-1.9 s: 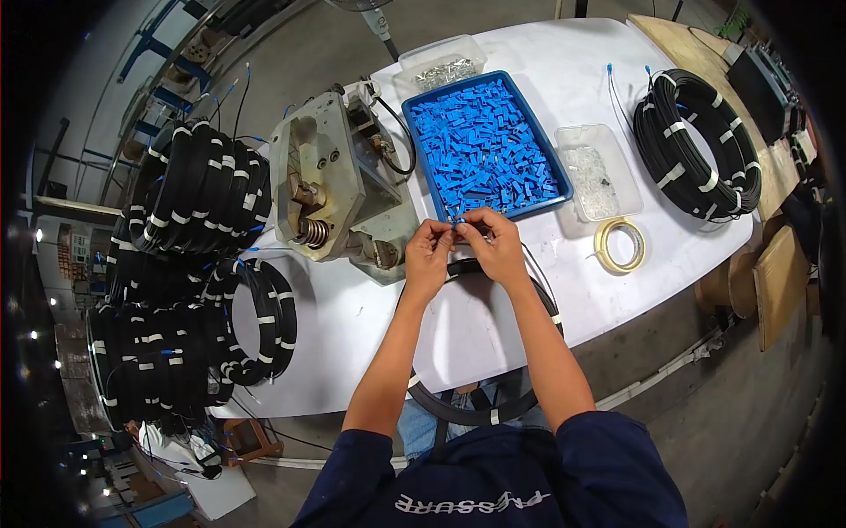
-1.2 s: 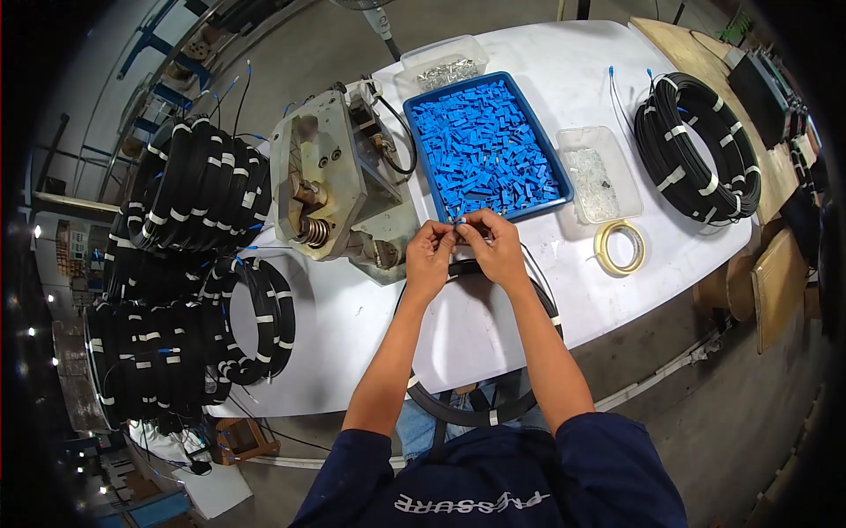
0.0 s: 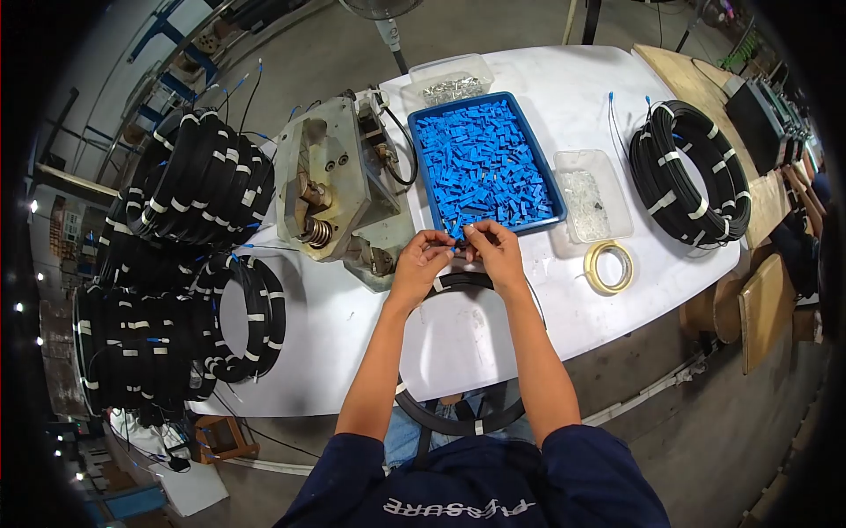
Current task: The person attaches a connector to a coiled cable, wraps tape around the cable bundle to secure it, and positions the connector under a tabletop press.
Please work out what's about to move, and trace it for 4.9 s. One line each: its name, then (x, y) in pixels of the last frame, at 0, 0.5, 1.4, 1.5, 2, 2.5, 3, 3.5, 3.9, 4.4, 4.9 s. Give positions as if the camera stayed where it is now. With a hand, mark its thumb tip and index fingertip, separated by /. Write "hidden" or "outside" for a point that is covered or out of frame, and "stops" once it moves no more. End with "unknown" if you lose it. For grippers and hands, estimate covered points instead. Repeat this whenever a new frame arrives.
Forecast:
black cable coil with white tape bands: (467, 352) (454, 378) (450, 381) stops
small blue cable connector: (457, 244) (428, 282) (438, 275) stops
left hand: (450, 253)/(444, 236) (427, 293)/(423, 282) (434, 287)/(429, 282) stops
right hand: (467, 229)/(465, 233) (446, 260)/(442, 258) (448, 262)/(447, 261) stops

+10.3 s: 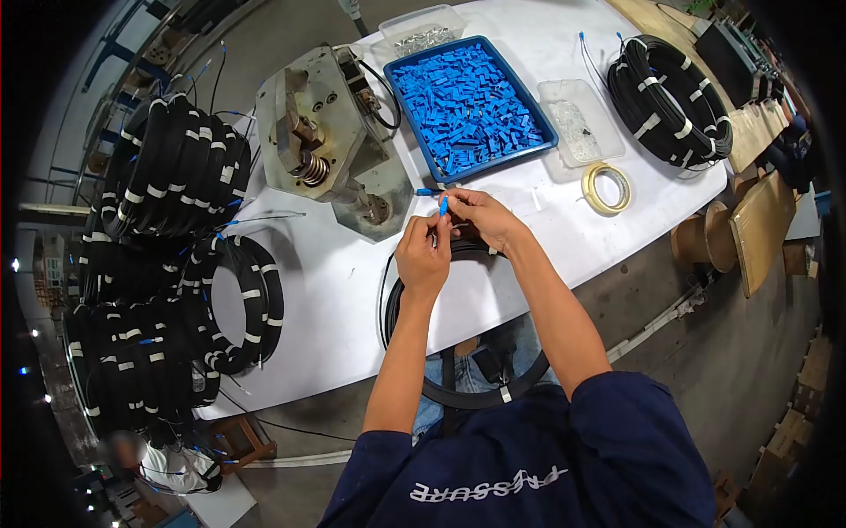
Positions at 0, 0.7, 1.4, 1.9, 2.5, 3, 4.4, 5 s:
black cable coil with white tape bands: (468, 322) (467, 320) (490, 314) (528, 268) (534, 259) stops
small blue cable connector: (444, 205) (446, 202) (503, 196) (565, 162) (554, 160) (557, 166) (558, 159) (560, 159)
left hand: (444, 221)/(439, 222) (447, 214)/(441, 218) (496, 209)/(492, 206) (561, 169)/(560, 158) stops
right hand: (446, 198)/(438, 204) (450, 194)/(440, 201) (512, 190)/(503, 190) (569, 165)/(565, 156) (596, 136)/(594, 132) (579, 154)/(577, 151) (574, 151)/(571, 136) (575, 149)/(573, 142)

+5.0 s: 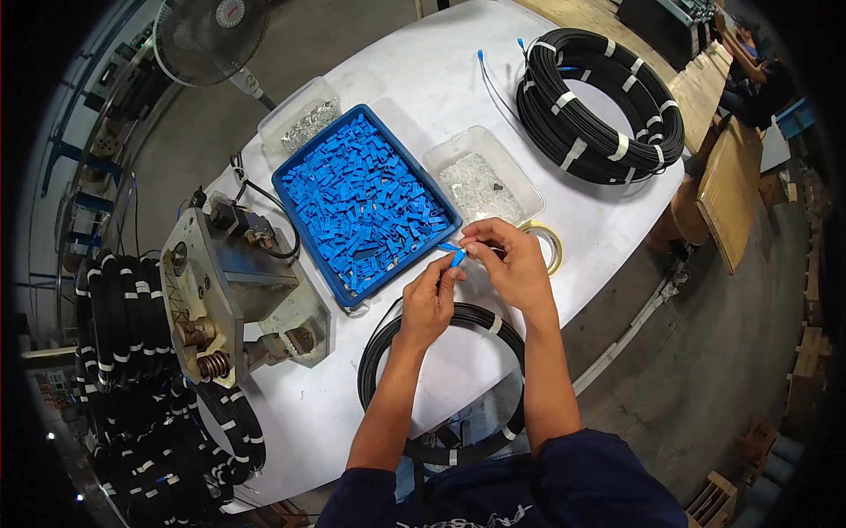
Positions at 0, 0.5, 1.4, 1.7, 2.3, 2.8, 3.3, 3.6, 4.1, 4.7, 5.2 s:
black cable coil with white tape bands: (444, 383) (443, 383) (442, 383) (441, 384) (438, 406) (420, 428) (398, 432) (398, 427) (398, 430) (396, 431) (378, 413)
small blue cable connector: (457, 257) (447, 255) (443, 252) (439, 251) (421, 291) (370, 345) (320, 368) (336, 374) (326, 371) (347, 374) (333, 352)
left hand: (455, 269)/(457, 257) (446, 265)/(445, 259) (443, 264)/(437, 268) (442, 265)/(436, 267) (422, 303)/(414, 304) (373, 358)/(365, 353) (316, 382)/(312, 375) (330, 386)/(329, 377) (329, 396)/(316, 381) (327, 414)/(321, 398) (314, 392)/(303, 381)
right hand: (471, 244)/(468, 234) (456, 259)/(457, 237) (448, 255)/(449, 240) (445, 255)/(446, 244) (426, 340)/(462, 285) (388, 387)/(384, 349) (350, 387)/(332, 366) (344, 390)/(327, 366) (330, 372)/(328, 365) (351, 372)/(351, 367) (334, 376)/(338, 353)

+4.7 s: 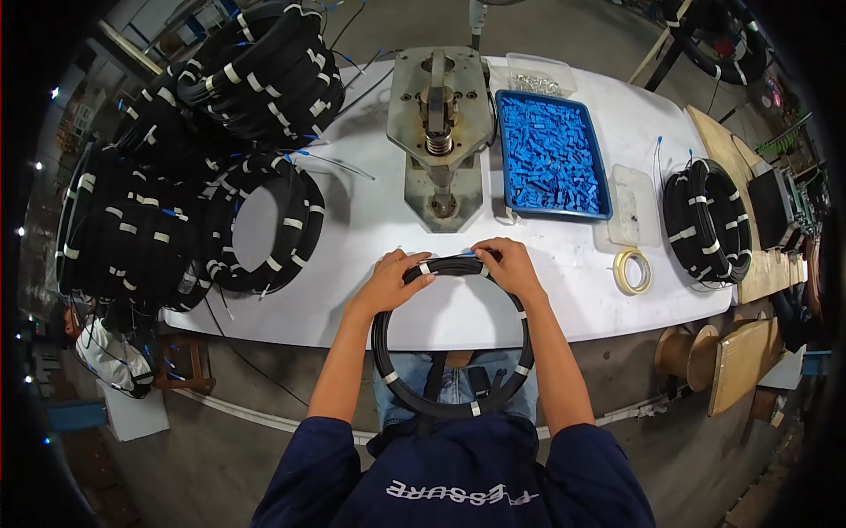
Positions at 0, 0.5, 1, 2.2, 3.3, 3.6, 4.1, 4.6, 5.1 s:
black cable coil with white tape bands: (452, 337) (451, 311) stops
yellowish tape roll: (633, 271) (633, 271) (633, 271) (633, 271) (635, 273) (630, 265) (466, 258) (460, 280) (462, 281)
small blue cable connector: (469, 255) (476, 230) hidden hidden (476, 231) stops
left hand: (428, 273)/(425, 260) (430, 249)/(420, 235) (429, 247)/(418, 232) (424, 250)/(412, 234) (615, 273)/(613, 270) (593, 259)/(592, 256) (418, 283)/(415, 279) (419, 307)/(416, 302) (393, 273)/(387, 249)
right hand: (480, 254)/(477, 252) (463, 247)/(477, 234) (464, 248)/(472, 234) (467, 247)/(473, 231) (633, 291)/(638, 289) (617, 280)/(622, 279) (455, 287)/(459, 280) (458, 302)/(460, 294) (491, 262)/(497, 242)

